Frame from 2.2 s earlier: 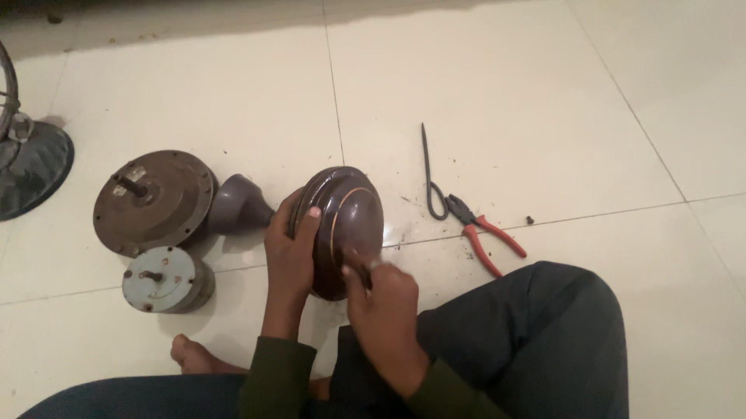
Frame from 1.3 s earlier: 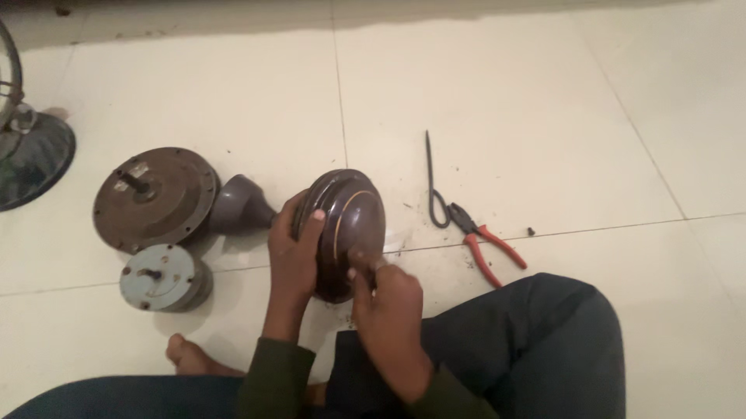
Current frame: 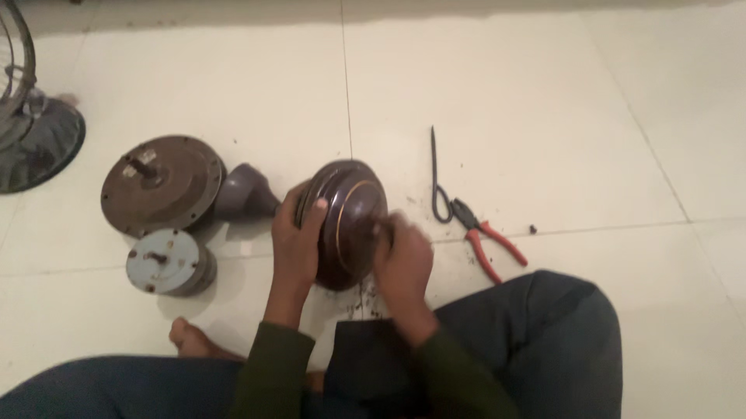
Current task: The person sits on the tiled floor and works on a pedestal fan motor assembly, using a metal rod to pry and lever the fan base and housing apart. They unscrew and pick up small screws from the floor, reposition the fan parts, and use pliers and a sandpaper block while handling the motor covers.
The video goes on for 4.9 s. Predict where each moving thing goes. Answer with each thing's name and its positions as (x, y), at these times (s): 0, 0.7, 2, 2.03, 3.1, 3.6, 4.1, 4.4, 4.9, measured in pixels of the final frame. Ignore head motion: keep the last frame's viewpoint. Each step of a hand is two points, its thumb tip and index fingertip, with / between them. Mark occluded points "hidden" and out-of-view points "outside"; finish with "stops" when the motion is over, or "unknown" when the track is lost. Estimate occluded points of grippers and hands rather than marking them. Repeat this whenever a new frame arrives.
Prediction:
brown sandpaper piece: (380, 228) (381, 226) (357, 249) (356, 248) (386, 228) (365, 245) (377, 211) (378, 221) (350, 242)
left hand: (320, 204)/(317, 186) (322, 202)/(316, 186) (324, 203)/(315, 185) (323, 203)/(315, 186) (321, 201)/(316, 185) (300, 193)/(319, 184) (295, 199)/(320, 188) stops
right hand: (375, 235)/(374, 228) (373, 228)/(372, 213) (367, 247)/(368, 228) (366, 247)/(368, 230) (377, 242)/(380, 245) (370, 236)/(369, 223) (369, 230)/(369, 213) (372, 235)/(371, 222) (365, 237)/(365, 215)

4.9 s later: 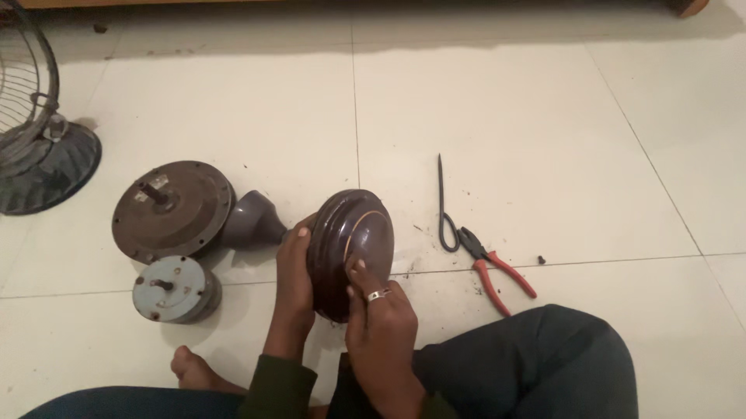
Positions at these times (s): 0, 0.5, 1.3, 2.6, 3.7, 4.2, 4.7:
dark purple ceiling fan motor with downrod and canopies: (339, 249) (336, 249) (335, 248) (335, 248) (331, 247) (340, 244) (368, 235)
brown sandpaper piece: (356, 272) (387, 268) (391, 251) (382, 273) (404, 259) (404, 266) (438, 258)
left hand: (301, 229)/(325, 215) (298, 229)/(318, 217) (299, 229)/(322, 218) (297, 234)/(320, 219) (259, 253)/(277, 246) (287, 219)/(313, 215) (369, 217)/(376, 209)
right hand: (371, 267)/(371, 245) (382, 267)/(383, 257) (380, 267)/(376, 266) (382, 269)/(378, 270) (410, 262)/(406, 258) (411, 269)/(403, 262) (437, 286)/(427, 274)

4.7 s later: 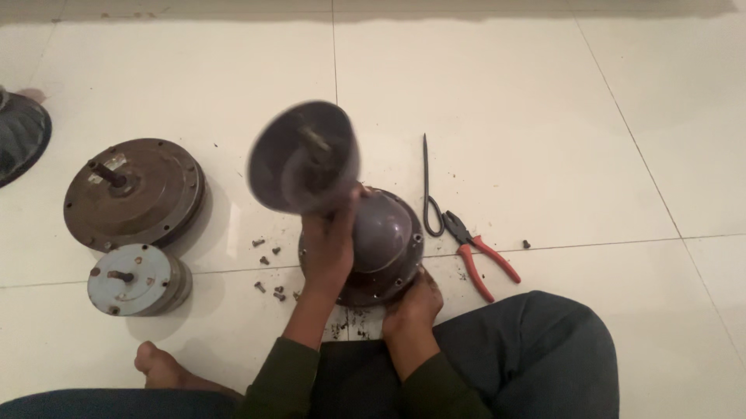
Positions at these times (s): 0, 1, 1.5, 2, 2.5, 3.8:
dark purple ceiling fan motor with downrod and canopies: (350, 219) (366, 219) (370, 218) (366, 217) (376, 207) (372, 192)
brown sandpaper piece: (421, 243) (497, 223) stops
black metal rod with loop handle: (427, 193) (428, 189) (435, 177) (435, 222) (457, 207) (438, 204)
red-handled pliers: (472, 247) (472, 247) (498, 254) (469, 253) stops
left hand: (350, 200)/(357, 192) (387, 222)/(356, 188) (371, 249)/(312, 183) (375, 274)/(333, 192) (359, 265)/(334, 174) (314, 213)/(305, 196)
right hand: (420, 271)/(410, 259) (438, 215)/(446, 195) (440, 195)/(445, 179) (459, 233)/(448, 221) (468, 225)/(457, 216) (456, 226)/(448, 212)

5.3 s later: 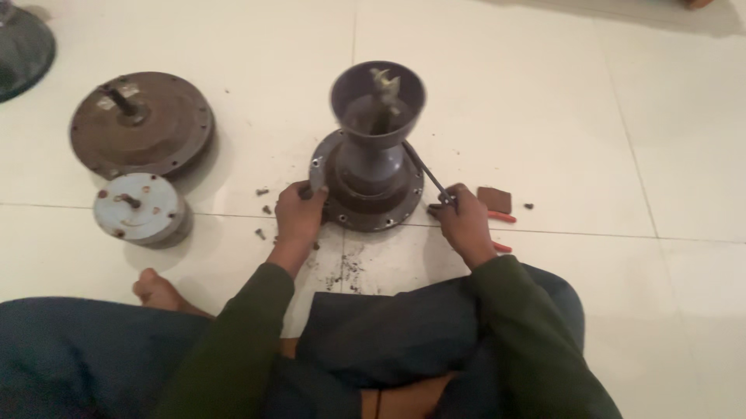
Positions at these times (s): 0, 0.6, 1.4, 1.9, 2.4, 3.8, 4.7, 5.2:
black metal rod with loop handle: (434, 180) (425, 211) (425, 211) hidden hidden hidden hidden hidden
small dark screw: (528, 206) (535, 182) (460, 185) (382, 218) (404, 198) hidden hidden hidden
left hand: (323, 179)/(315, 180) (293, 163)/(284, 156) (369, 223)/(359, 220) (375, 223)/(371, 222) (370, 224)/(364, 224) (355, 219)/(349, 219) stops
right hand: (448, 202)/(445, 194) (522, 178)/(525, 170) (477, 184)/(476, 184) (395, 218)/(393, 211) (429, 198)/(426, 189) (404, 210)/(402, 203) (406, 214)/(410, 202) (408, 215)/(413, 203)

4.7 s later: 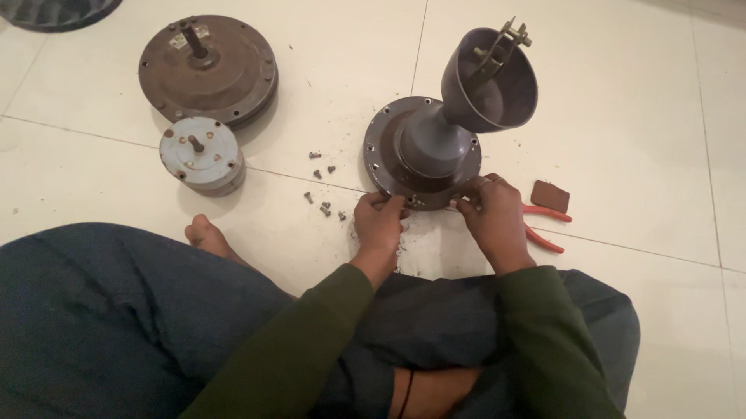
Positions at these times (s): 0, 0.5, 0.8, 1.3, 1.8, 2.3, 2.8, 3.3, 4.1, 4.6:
right hand: (454, 202)/(461, 190) (454, 203)/(461, 192) (454, 208)/(459, 191) (459, 196)/(457, 189) (460, 196)/(455, 189) (458, 195)/(458, 193) (452, 197)/(455, 186) (459, 196)/(452, 190) (454, 196)/(449, 180) (442, 194)/(449, 183)

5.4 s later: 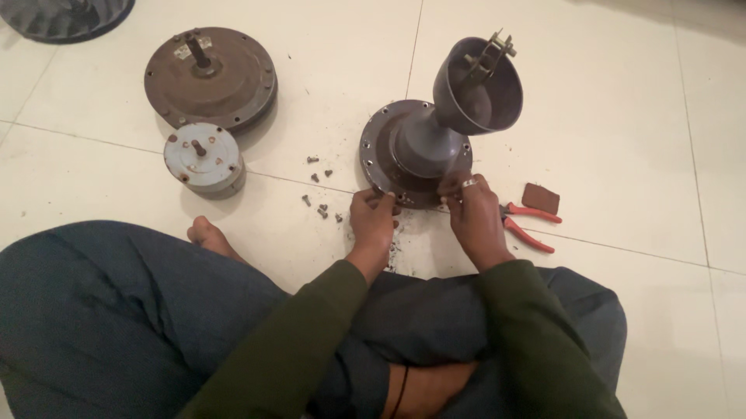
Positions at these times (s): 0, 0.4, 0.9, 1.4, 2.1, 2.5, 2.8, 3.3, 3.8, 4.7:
left hand: (391, 195)/(384, 192) (392, 193)/(385, 192) (364, 182)/(347, 174) (315, 184)/(310, 176) (361, 136)/(351, 125) (379, 169)/(363, 183) (388, 176)/(380, 186) (409, 194)/(397, 193) (412, 196)/(397, 194) (416, 196)/(395, 193)
right hand: (448, 198)/(448, 182) (448, 190)/(456, 168) (440, 195)/(454, 164) (435, 197)/(437, 184) (431, 189)/(426, 184) (440, 191)/(440, 184) (419, 201)/(418, 192) (428, 205)/(422, 197) (425, 205)/(431, 198) (431, 208)/(427, 198)

